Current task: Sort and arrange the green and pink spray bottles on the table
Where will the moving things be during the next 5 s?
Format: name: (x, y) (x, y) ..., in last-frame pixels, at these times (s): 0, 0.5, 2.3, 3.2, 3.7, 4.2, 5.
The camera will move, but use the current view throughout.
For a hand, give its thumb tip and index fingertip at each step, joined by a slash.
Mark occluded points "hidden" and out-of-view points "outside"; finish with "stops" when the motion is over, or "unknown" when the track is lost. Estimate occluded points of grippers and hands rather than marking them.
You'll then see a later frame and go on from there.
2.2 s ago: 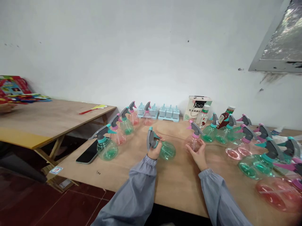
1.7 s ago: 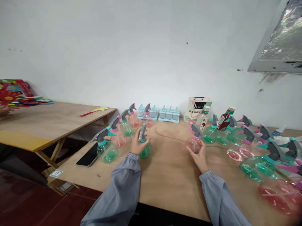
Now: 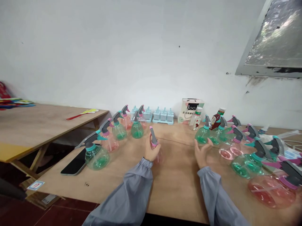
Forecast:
pink spray bottle: (157, 151) (158, 158) (132, 144) (133, 141) stops
green spray bottle: (203, 133) (202, 132) (188, 141) (168, 157) (165, 157) (161, 157) (162, 160)
pink spray bottle: (274, 189) (274, 189) (274, 189) (274, 189) (274, 189) (224, 162) (181, 139)
left hand: (159, 143)/(153, 131) (164, 146)/(162, 143) (136, 135)/(132, 130) (173, 150)/(165, 136) unknown
right hand: (195, 141)/(207, 138) (197, 136)/(208, 135) (182, 147)/(194, 140) (170, 168)/(175, 153) unknown

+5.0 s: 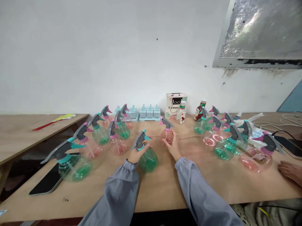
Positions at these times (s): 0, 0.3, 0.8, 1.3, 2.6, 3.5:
green spray bottle: (148, 158) (147, 156) (143, 151) (145, 155) (105, 162) (105, 162)
pink spray bottle: (167, 134) (168, 135) (167, 135) (167, 135) (166, 140) (153, 152)
left hand: (148, 143)/(147, 137) (146, 142)/(145, 140) (139, 137)/(137, 135) (142, 139)/(140, 139) (132, 150)/(123, 141) (158, 142)/(155, 133)
right hand: (164, 138)/(171, 130) (164, 139)/(171, 131) (164, 140)/(171, 131) (164, 140)/(171, 131) (167, 143)/(170, 134) (218, 146)/(239, 141)

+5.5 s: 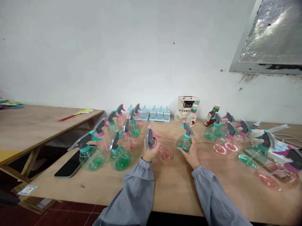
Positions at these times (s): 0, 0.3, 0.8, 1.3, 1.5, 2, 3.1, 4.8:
pink spray bottle: hidden (161, 147) (158, 130) (155, 117) stops
green spray bottle: (184, 141) (184, 141) (184, 142) (180, 146) (180, 145) (163, 151) (161, 153) (153, 127)
pink spray bottle: (225, 143) (225, 143) (225, 143) (225, 143) (225, 143) (225, 143) (195, 144) (184, 149)
left hand: (157, 140)/(156, 138) (165, 143)/(161, 132) (160, 133)/(152, 127) (158, 120)/(150, 115) (166, 127)/(164, 121) (166, 142)/(162, 132) (162, 142)/(161, 137) (156, 123)/(153, 119)
right hand: (179, 148)/(190, 136) (179, 148)/(190, 136) (178, 148)/(190, 136) (179, 150)/(185, 140) (177, 150)/(184, 140) (204, 142)/(218, 138) (189, 147)/(202, 141) (181, 156)/(189, 142)

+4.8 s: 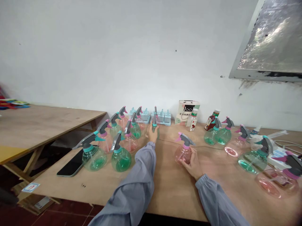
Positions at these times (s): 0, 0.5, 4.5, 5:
pink spray bottle: (184, 153) (180, 155) (155, 142) (155, 142)
green spray bottle: (212, 135) (212, 135) (171, 163) (168, 166)
pink spray bottle: (279, 181) (279, 181) (279, 181) (259, 180)
left hand: (157, 126)/(154, 121) (178, 152)/(170, 138) (176, 154)/(172, 140) (175, 150)/(175, 145)
right hand: (180, 159)/(189, 146) (177, 161)/(182, 148) (215, 169)/(217, 158) unknown

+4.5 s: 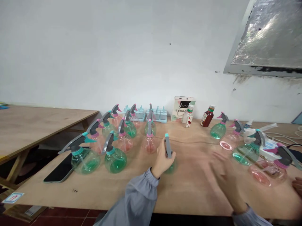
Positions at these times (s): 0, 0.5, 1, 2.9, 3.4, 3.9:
green spray bottle: (168, 161) (164, 165) (161, 171) (146, 161) stops
pink spray bottle: (269, 170) (251, 171) (239, 171) (199, 161) (190, 171) (180, 165)
left hand: (173, 152)/(169, 138) (171, 148)/(171, 143) (165, 145)/(165, 148) (158, 162)/(144, 145) (199, 165)/(183, 141) (184, 146)/(182, 142)

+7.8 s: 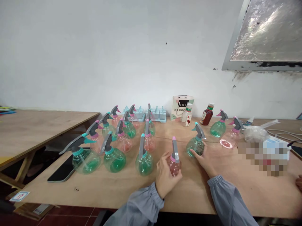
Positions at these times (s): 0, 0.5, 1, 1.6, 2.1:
pink spray bottle: (174, 163) (168, 121) stops
green spray bottle: (195, 145) (196, 145) (193, 145) (186, 149) (177, 161)
left hand: (178, 169)/(171, 153) (172, 126)/(166, 120) unknown
right hand: (191, 149)/(200, 140) (192, 149)/(200, 141) (189, 150)/(199, 140) (184, 158)/(187, 143) (223, 134)/(243, 134)

